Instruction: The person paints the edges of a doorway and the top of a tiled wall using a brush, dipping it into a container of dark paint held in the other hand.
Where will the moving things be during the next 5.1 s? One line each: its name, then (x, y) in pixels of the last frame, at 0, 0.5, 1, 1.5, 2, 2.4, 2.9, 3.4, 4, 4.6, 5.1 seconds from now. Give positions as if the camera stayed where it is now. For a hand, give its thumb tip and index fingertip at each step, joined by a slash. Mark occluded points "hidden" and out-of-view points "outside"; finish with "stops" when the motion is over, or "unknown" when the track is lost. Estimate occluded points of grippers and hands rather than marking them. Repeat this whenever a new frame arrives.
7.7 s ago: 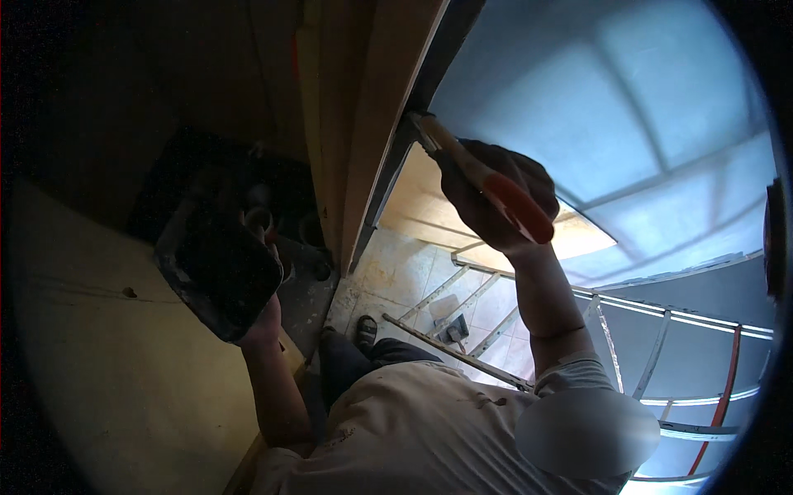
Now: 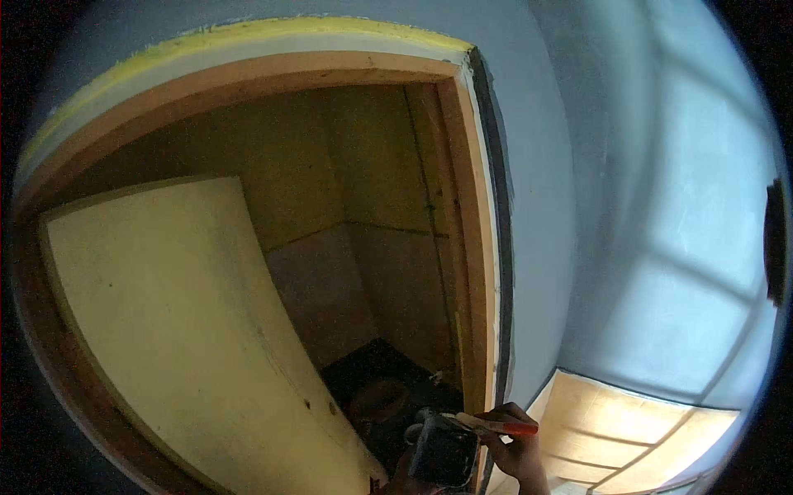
paintbrush with orange-tipped handle: (478, 424) (437, 440) (441, 443) (465, 413) (419, 442) (410, 457) (426, 442) (432, 410) (460, 404) (482, 417) (511, 418)
rectangular plastic tub of dark paint: hidden hidden (416, 466) (426, 451) (407, 461) (414, 457) (414, 450) (411, 438) (415, 435) (408, 438) (404, 436)
right hand: (478, 430)/(481, 421) (447, 447)/(447, 439) (440, 448)/(441, 443) (467, 425)/(463, 416) (425, 457)/(412, 437) (422, 468)/(407, 454) (433, 454)/(418, 440) (432, 416)/(432, 414) (464, 394)/(464, 390) (482, 415)/(487, 412) (519, 418)/(518, 414)

